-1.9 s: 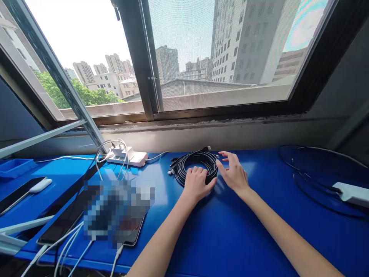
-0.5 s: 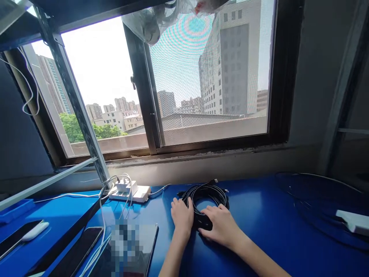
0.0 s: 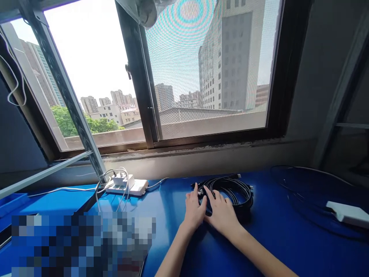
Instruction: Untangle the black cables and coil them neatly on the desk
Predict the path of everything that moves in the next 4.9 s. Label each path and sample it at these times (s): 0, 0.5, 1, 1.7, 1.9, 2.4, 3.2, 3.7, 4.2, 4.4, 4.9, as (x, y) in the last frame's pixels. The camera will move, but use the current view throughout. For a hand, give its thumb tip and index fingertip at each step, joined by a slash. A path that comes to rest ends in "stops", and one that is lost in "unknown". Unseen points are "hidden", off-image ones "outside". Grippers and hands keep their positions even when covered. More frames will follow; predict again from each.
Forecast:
short black HDMI cable: (224, 195) (224, 196) (225, 194) (225, 191) (224, 191) (225, 193) (225, 192) (204, 185) (185, 197) (185, 199) (184, 200)
large black cable coil: (228, 198) (228, 198) (228, 195) (232, 185) (233, 184) (229, 197) (228, 198) (228, 200) (227, 196) (226, 198) (237, 196)
left hand: (202, 196)/(196, 184) (195, 201)/(199, 206) (201, 209)/(208, 210) (209, 210)/(207, 192) (214, 215)/(215, 201) (202, 199)/(204, 189) (204, 197)/(207, 196) (203, 185)/(216, 193) (177, 174)/(180, 188) (180, 175)/(177, 193) (177, 174)/(177, 194)
right hand: (204, 209)/(203, 187) (210, 205)/(215, 202) (214, 197)/(214, 195) (221, 182)/(220, 183) (222, 179)/(222, 184) (211, 209)/(207, 195) (246, 187)/(244, 191) (212, 181)/(207, 177) (209, 192)/(205, 185) (207, 206)/(202, 191) (219, 198)/(212, 186)

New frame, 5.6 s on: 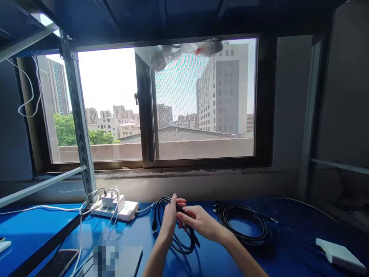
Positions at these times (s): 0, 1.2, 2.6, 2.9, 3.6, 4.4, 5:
short black HDMI cable: (176, 225) (170, 202) (196, 201) (203, 204) (213, 210) (189, 191) (192, 198)
right hand: (177, 212)/(180, 228) (175, 190)/(177, 193) (196, 160)/(187, 161) (215, 152)/(207, 153) (210, 150)/(209, 157) (201, 158)/(200, 160) (208, 157)/(209, 156)

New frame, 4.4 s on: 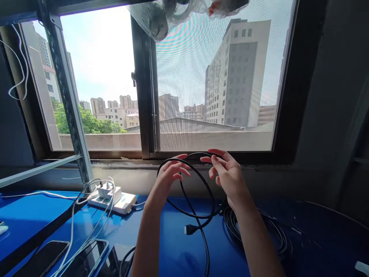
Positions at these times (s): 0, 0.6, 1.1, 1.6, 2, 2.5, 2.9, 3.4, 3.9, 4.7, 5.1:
short black HDMI cable: (189, 192) (193, 201) (202, 215) (203, 203) (228, 195) (241, 185) (217, 183) (189, 188) (183, 184) (177, 190) (183, 185)
left hand: (182, 162)/(188, 157) (173, 157)/(182, 169) (196, 162)/(199, 176) (186, 158)/(198, 175) (210, 187)/(212, 185) unknown
right hand: (207, 151)/(205, 153) (217, 151)/(218, 149) (178, 195)/(184, 192) (193, 172)/(188, 174) (243, 148)/(243, 153) (262, 149)/(260, 154) (218, 150)/(213, 147) (191, 167)/(182, 160) (214, 154)/(207, 152) (178, 168)/(180, 180) (194, 162)/(192, 169)

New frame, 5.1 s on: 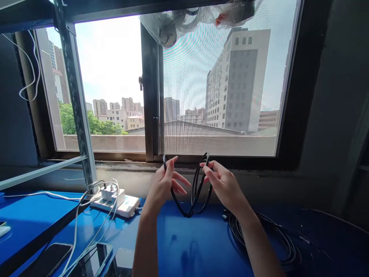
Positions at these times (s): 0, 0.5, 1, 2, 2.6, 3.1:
short black HDMI cable: (191, 189) (183, 175) (183, 183) (188, 180) (197, 181) (199, 184)
left hand: (176, 155)/(178, 158) (130, 160)/(142, 157) (139, 158)/(150, 154) (123, 161)/(137, 160) (125, 149)/(148, 176) (160, 145)/(173, 184)
right hand: (202, 166)/(200, 173) (236, 153)/(229, 162) (204, 169)/(197, 171) (263, 158)/(252, 161) (233, 154)/(228, 162) (217, 154)/(209, 153)

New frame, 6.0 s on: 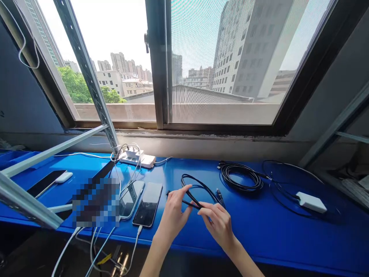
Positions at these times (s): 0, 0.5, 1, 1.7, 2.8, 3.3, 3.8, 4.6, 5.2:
short black HDMI cable: (199, 194) (195, 144) (193, 160) (195, 164) (202, 148) (205, 144) (199, 144) (203, 146) (198, 147)
left hand: (188, 202)/(191, 186) (192, 142)/(187, 128) (165, 122)/(163, 126) (152, 120)/(150, 138) (163, 124)/(155, 141) unknown
right hand: (203, 206)/(198, 212) (194, 137)/(187, 135) (195, 152)/(192, 140) (206, 152)/(209, 157) (231, 124)/(226, 123) (232, 125)/(226, 125) (241, 130)/(239, 134) (221, 125)/(223, 128) (207, 134)/(205, 124)

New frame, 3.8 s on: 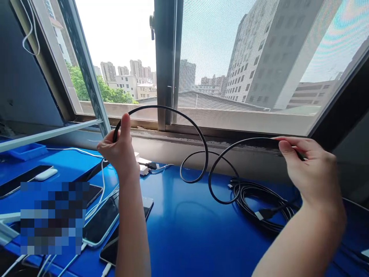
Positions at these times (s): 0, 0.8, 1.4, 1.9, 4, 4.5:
short black HDMI cable: (205, 154) (210, 157) (204, 158) (204, 143) (225, 122) (198, 139)
left hand: (131, 108)/(122, 146) (147, 115)/(136, 145) (193, 125)/(179, 130) (183, 117)/(172, 143) unknown
right hand: (276, 138)/(270, 144) (243, 128)/(243, 134) (218, 138)/(216, 123) (224, 129)/(233, 118) (239, 130)/(252, 113) (211, 131)/(221, 115)

